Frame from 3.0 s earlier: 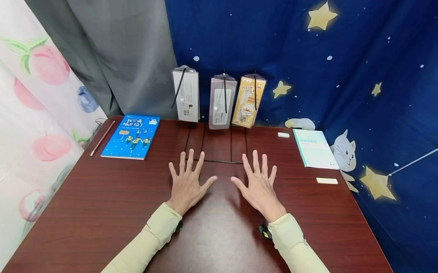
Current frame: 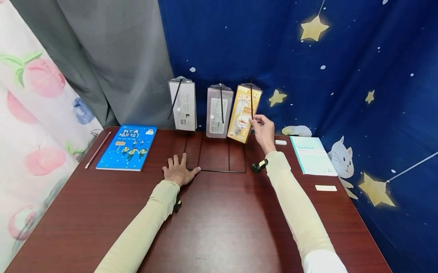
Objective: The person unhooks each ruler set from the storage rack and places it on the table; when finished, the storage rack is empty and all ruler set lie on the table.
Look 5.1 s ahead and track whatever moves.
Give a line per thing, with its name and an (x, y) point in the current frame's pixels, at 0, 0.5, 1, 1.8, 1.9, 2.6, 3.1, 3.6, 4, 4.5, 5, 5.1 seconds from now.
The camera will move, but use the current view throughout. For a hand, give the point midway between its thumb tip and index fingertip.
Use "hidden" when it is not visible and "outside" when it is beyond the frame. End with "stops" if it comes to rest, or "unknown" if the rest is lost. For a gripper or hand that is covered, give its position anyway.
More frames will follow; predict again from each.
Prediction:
yellow ruler set: (244, 114) (244, 119) (244, 126) (246, 133) (246, 134) (246, 141) (247, 148) (249, 155) (254, 169) (287, 192) (297, 205) (298, 206)
right hand: (247, 117) (247, 122) (248, 127) (249, 135) (249, 136) (250, 143) (251, 151) (252, 157) (260, 168) (290, 184) (299, 198) (301, 200)

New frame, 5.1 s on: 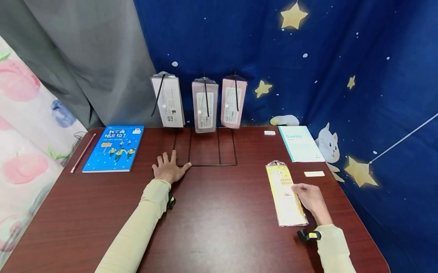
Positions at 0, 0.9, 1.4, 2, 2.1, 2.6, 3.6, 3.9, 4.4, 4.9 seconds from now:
yellow ruler set: (285, 194) (273, 194) stops
pink ruler set: (233, 103) (233, 103) (233, 103) (233, 103) (233, 103) (217, 95) (212, 101) (214, 104) (213, 109) (210, 113)
right hand: (290, 188) (292, 178) (273, 138) (251, 114) (245, 109) (237, 102) (237, 108) (237, 112) (237, 118) (237, 123)

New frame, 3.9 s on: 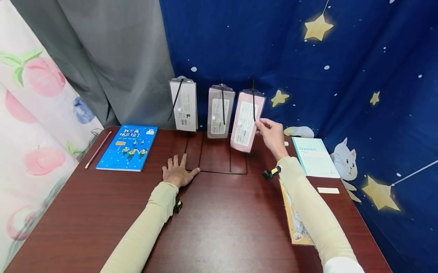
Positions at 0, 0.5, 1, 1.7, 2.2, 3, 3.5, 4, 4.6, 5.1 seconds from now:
pink ruler set: (247, 121) (247, 128) (248, 132) (247, 142) (247, 148) (249, 156) (254, 170) (261, 188) (269, 205) (273, 211)
right hand: (252, 119) (252, 125) (252, 131) (252, 141) (253, 147) (255, 155) (261, 166) (268, 179) (274, 194) (275, 202)

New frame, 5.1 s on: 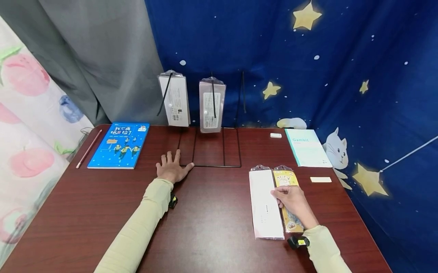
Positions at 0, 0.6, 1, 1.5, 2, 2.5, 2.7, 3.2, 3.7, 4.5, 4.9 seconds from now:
lilac ruler set: (211, 106) (211, 106) (211, 106) (211, 106) (211, 106) (211, 106) (211, 106) (211, 107) (212, 111) (212, 120) (212, 125)
right hand: (269, 194) (269, 195) (268, 185) (243, 155) (228, 127) (222, 109) (219, 104) (216, 105) (217, 108) (217, 114) (217, 118)

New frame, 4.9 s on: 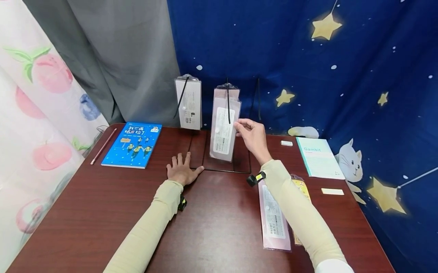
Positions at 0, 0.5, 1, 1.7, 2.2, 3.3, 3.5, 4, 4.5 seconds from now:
lilac ruler set: (225, 130) (225, 134) (225, 139) (225, 146) (227, 151) (228, 170) (230, 180) (239, 200) (242, 210)
right hand: (231, 123) (231, 127) (231, 132) (232, 139) (233, 145) (236, 162) (237, 171) (245, 186) (248, 196)

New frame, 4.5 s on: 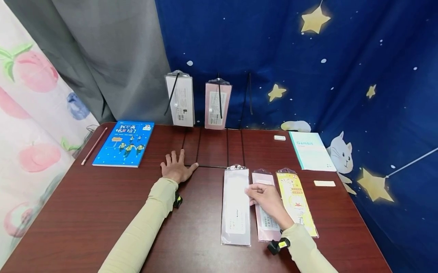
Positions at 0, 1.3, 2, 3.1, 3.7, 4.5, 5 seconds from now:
pink ruler set: (218, 105) (218, 105) (218, 105) (216, 106) (215, 114) (214, 123) (215, 128)
right hand: (242, 191) (243, 196) (239, 143) (222, 105) (220, 109) (220, 117) (221, 122)

